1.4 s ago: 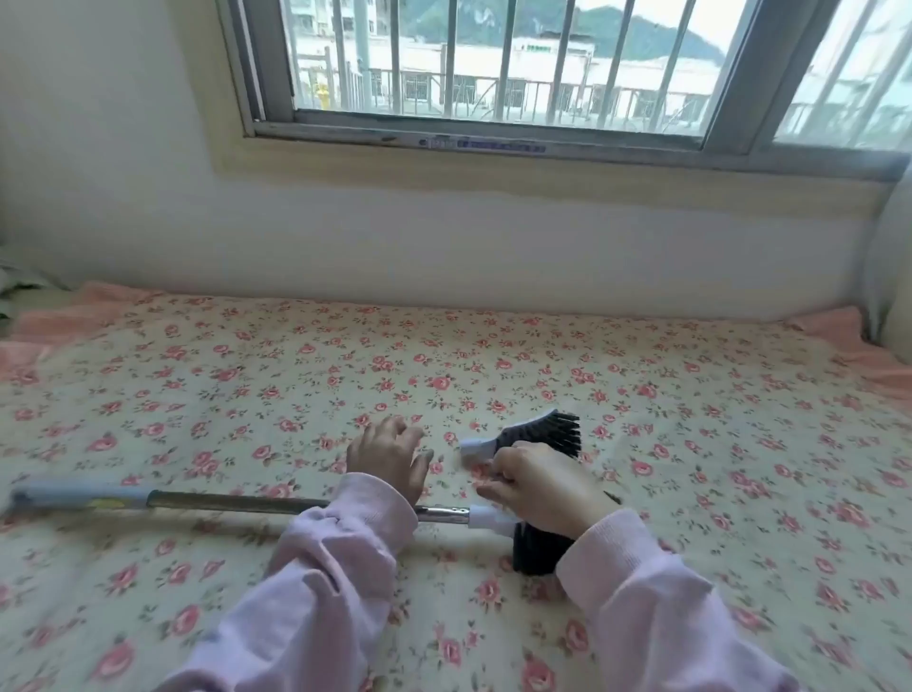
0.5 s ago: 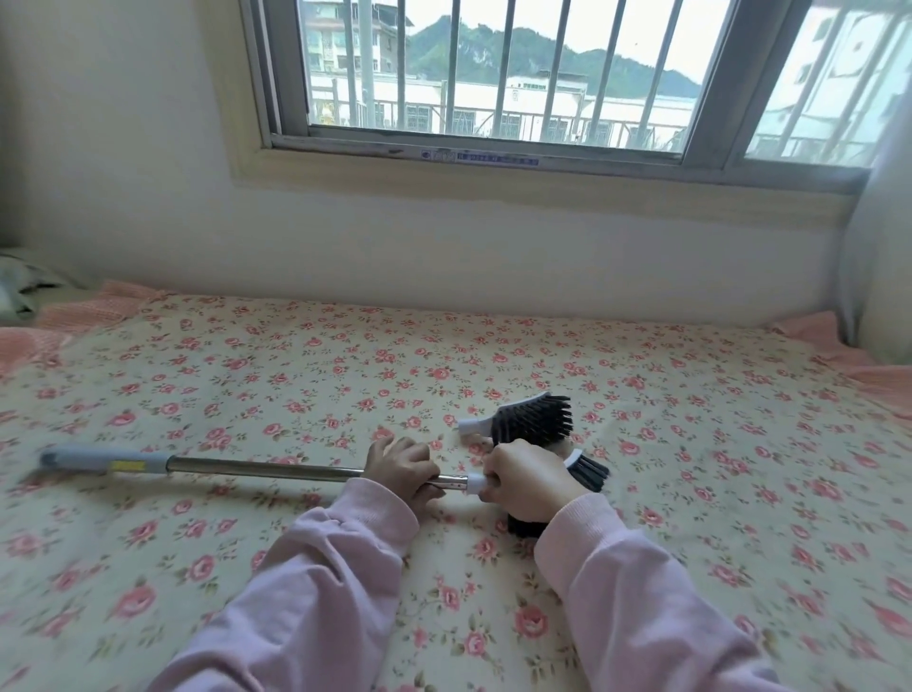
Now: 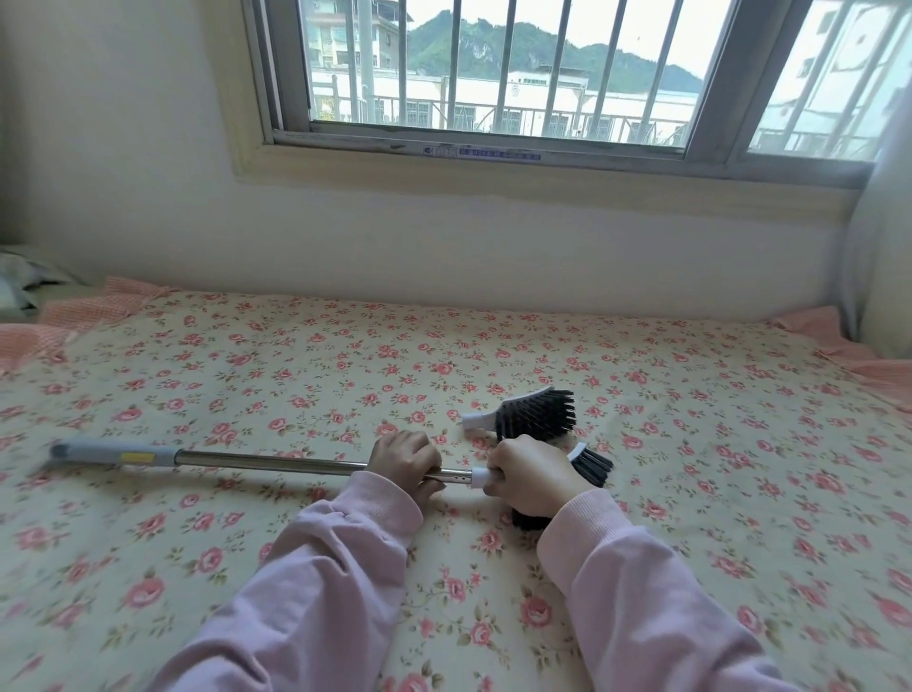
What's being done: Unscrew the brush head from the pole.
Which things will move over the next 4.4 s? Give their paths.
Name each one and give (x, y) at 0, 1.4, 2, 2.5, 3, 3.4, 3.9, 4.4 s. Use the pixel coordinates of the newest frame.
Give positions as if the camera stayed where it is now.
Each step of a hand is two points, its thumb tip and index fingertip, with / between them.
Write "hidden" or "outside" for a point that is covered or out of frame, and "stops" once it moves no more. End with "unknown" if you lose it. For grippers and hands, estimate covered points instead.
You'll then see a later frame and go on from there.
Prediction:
right hand: (490, 478)/(508, 485) (488, 479)/(502, 486) (486, 478)/(500, 486) (498, 476)/(498, 485) (495, 479)/(500, 484) (497, 479)/(505, 493) (499, 481)/(508, 494) (493, 477)/(488, 475)

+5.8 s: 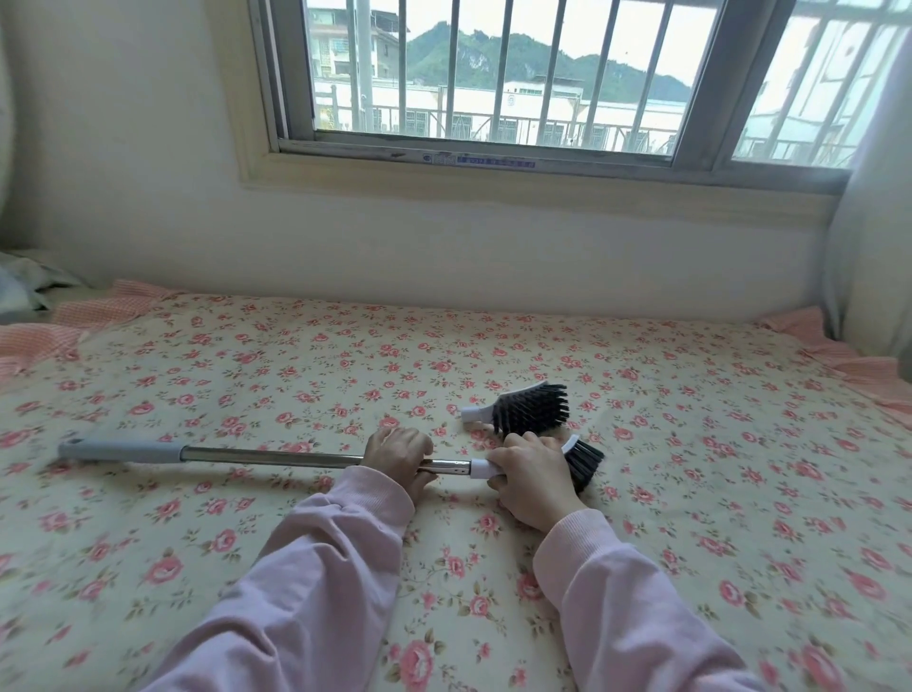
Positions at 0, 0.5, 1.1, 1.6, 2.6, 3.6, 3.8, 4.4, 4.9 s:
left hand: (423, 497)/(425, 463) (425, 485)/(421, 463) (430, 467)/(414, 462) (436, 446)/(416, 464) (415, 511)/(413, 471) (431, 468)/(412, 472) (430, 466)/(413, 471) (440, 450)/(413, 472) (430, 472)/(420, 455)

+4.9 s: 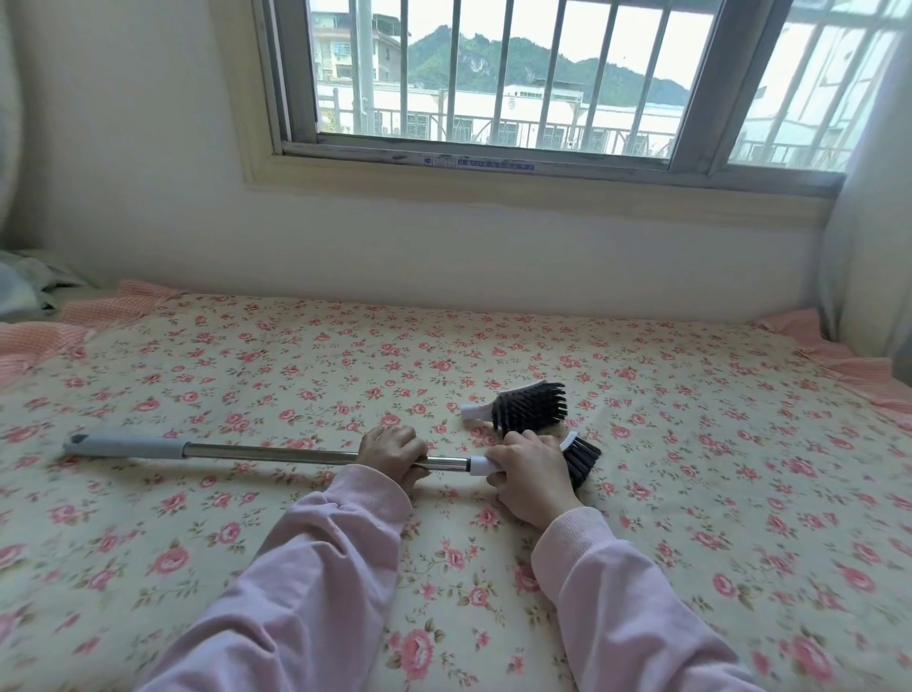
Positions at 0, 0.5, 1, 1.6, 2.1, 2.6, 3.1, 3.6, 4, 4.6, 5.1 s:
left hand: (431, 467)/(421, 451) (428, 481)/(424, 454) (423, 463)/(409, 463) (438, 451)/(411, 461) (423, 464)/(415, 453) (427, 473)/(417, 455) (423, 459)/(408, 461) (415, 467)/(403, 461) (403, 479)/(410, 448) (405, 496)/(412, 444) (420, 443)/(403, 461)

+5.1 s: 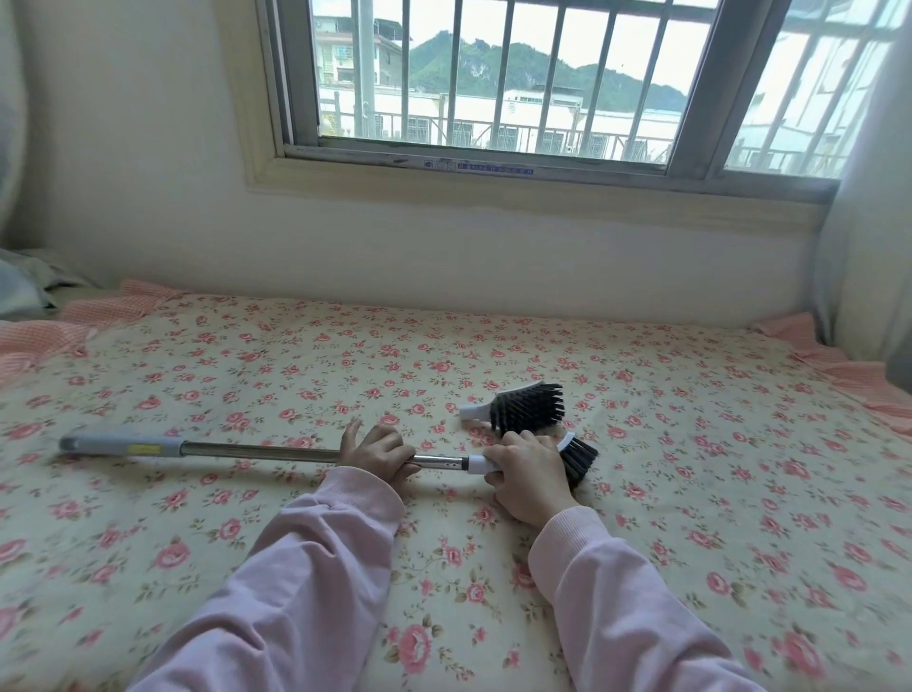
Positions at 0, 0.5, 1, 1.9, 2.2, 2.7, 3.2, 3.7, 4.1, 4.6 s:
left hand: (419, 442)/(402, 461) (416, 459)/(407, 458) (411, 487)/(413, 446) (419, 462)/(413, 456) (422, 464)/(410, 459) (422, 463)/(401, 467) (406, 487)/(414, 456) (404, 503)/(412, 463) (405, 483)/(406, 467) (393, 513)/(406, 472)

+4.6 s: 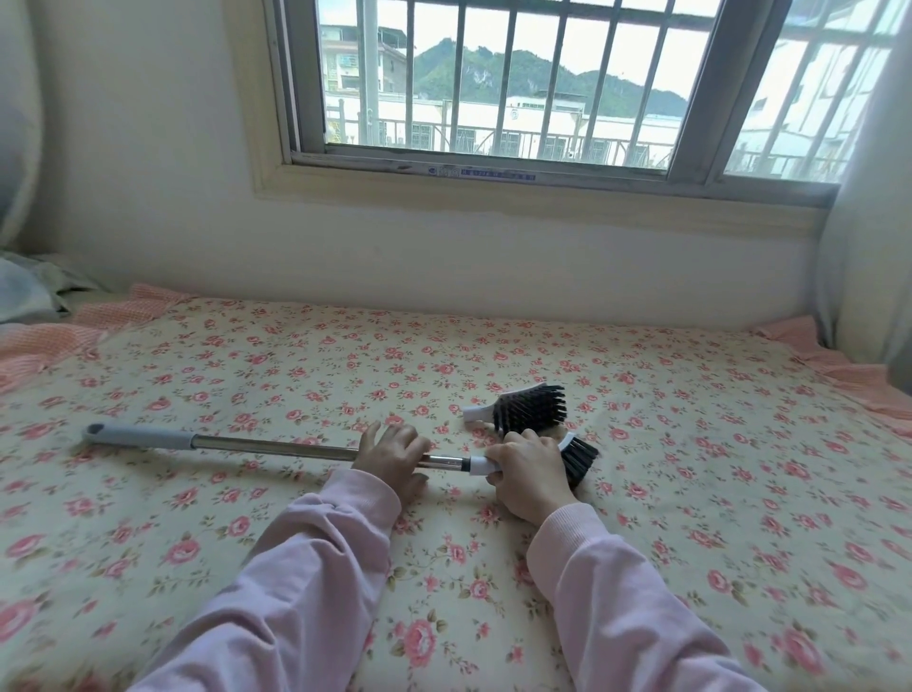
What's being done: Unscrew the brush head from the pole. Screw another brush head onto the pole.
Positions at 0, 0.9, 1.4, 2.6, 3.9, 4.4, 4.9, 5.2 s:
metal pole with grey grip: (276, 448) (277, 447) (280, 445) (251, 447) (266, 451) (274, 453) (267, 449) (266, 449)
curved black-bristle brush head: (546, 465) (546, 464) (545, 465) (549, 466) (394, 412) (403, 407) stops
rounded black-bristle brush head: (523, 410) (523, 410) (523, 410) (523, 410) (523, 410) (523, 411) (541, 438) (538, 452)
left hand: (398, 512)/(410, 472) (397, 487)/(405, 471) (410, 490)/(419, 453) (405, 453)/(400, 450) (420, 467)/(415, 474) (417, 485)/(412, 479) (412, 482)/(411, 467) (406, 484)/(409, 466)
right hand: (495, 458)/(487, 458) (496, 458)/(490, 459) (496, 459)/(490, 459) (501, 462)/(492, 463) (394, 375)/(402, 367) (475, 417)/(481, 417) (503, 440)/(497, 442) (493, 445)/(490, 455)

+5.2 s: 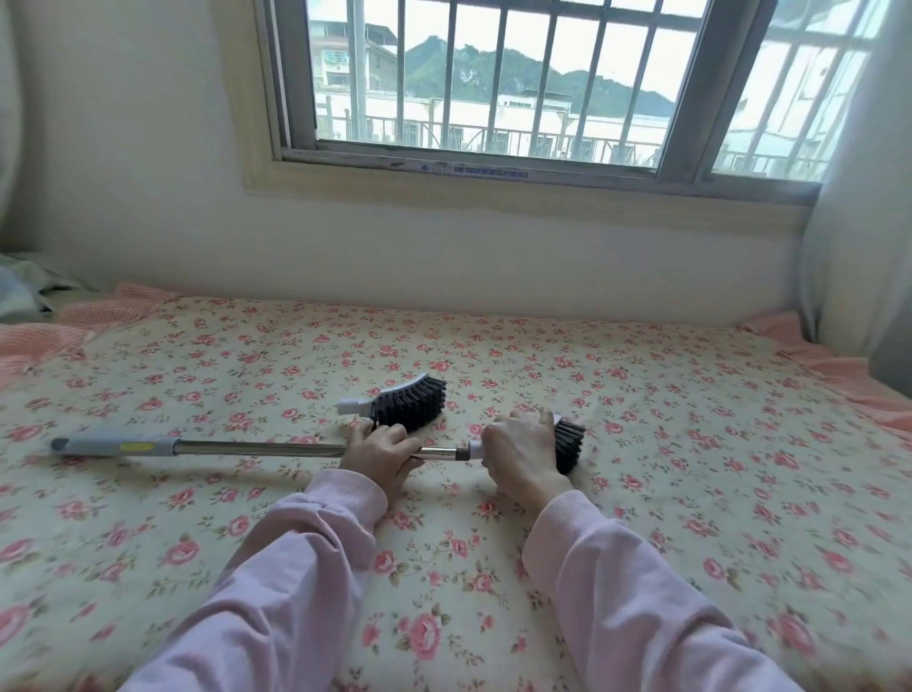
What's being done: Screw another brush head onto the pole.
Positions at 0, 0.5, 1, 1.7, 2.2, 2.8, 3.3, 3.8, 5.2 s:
left hand: (406, 481)/(409, 463) (405, 488)/(410, 469) (414, 472)/(414, 462) (415, 448)/(412, 446) (417, 447)/(412, 446) (416, 446)/(408, 445) (407, 467)/(402, 464) (416, 465)/(399, 475) (401, 493)/(400, 478)
right hand: (492, 440)/(489, 450) (491, 447)/(488, 456) (493, 442)/(490, 456) (494, 447)/(499, 449) (492, 448)/(500, 451) (484, 440)/(501, 464) (490, 449)/(502, 462) (489, 451)/(505, 468) (486, 463)/(498, 469)

